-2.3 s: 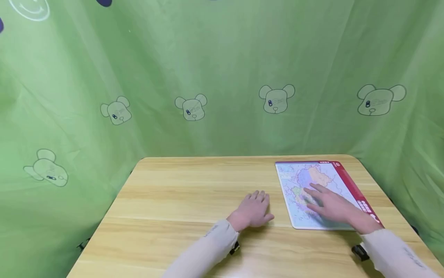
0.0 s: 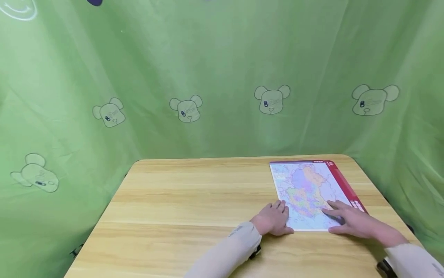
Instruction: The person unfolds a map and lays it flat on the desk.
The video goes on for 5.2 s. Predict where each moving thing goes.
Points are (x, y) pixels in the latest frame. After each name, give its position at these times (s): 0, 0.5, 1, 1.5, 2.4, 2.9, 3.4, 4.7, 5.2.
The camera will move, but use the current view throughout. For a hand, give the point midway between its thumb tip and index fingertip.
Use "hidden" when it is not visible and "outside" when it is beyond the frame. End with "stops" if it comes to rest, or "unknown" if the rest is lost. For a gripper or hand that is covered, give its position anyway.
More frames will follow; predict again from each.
red-bordered map of China: (316, 192) (307, 193) (298, 194) (289, 194) (270, 191) (264, 190) (259, 190) (258, 190) hidden
left hand: (302, 218) (294, 218) (285, 220) unknown
right hand: (333, 218) (324, 218) (315, 219) (306, 218) (288, 215) (282, 213) (275, 213) (273, 213) unknown

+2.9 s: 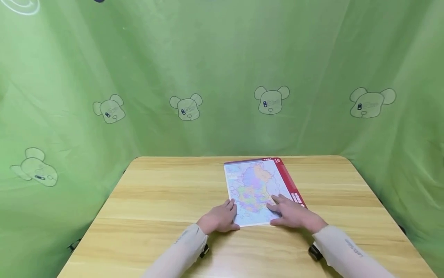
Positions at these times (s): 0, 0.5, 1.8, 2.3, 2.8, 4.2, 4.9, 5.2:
red-bordered map of China: (262, 189) (257, 189) (255, 189) hidden hidden (247, 190) (245, 189) (243, 189)
right hand: (279, 212) (272, 212) (270, 212) unknown

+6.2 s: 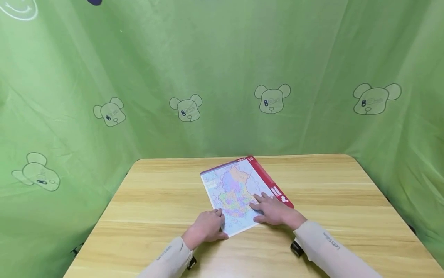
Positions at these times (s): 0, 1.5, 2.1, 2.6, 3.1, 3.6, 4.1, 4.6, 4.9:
left hand: (237, 225) (223, 195) (222, 198) (222, 203) (223, 207) (224, 210) (226, 212) (228, 214) (227, 215)
right hand: (261, 211) (269, 222) (271, 221) (273, 216) (276, 212) (277, 208) (277, 202) stops

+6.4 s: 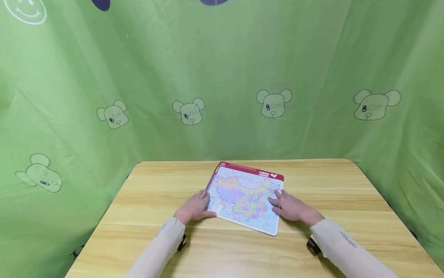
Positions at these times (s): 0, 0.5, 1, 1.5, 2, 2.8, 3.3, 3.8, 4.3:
left hand: (224, 203) (223, 207) (223, 213) (225, 217) stops
right hand: (279, 202) (280, 200) (282, 197) (282, 196) (283, 195) (288, 217) (291, 217) (291, 218) (290, 213)

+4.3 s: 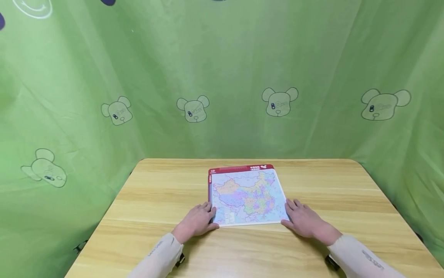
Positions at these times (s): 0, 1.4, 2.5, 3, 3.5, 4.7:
left hand: (228, 216) (233, 218) (237, 227) (239, 230) (226, 206) (219, 196)
right hand: (293, 212) (293, 202) (294, 198) (294, 196) (290, 204) (277, 223)

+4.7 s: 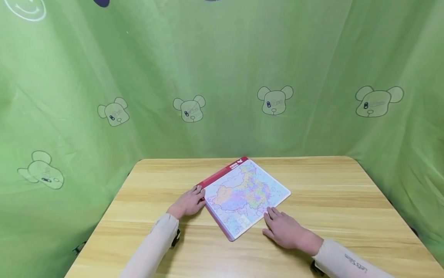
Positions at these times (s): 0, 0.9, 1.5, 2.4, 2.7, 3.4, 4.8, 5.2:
left hand: (217, 195) (218, 201) (220, 207) (221, 211) (222, 212) (223, 214) (222, 205) (224, 207)
right hand: (274, 220) (277, 215) (280, 211) (283, 209) (283, 208) (284, 205) stops

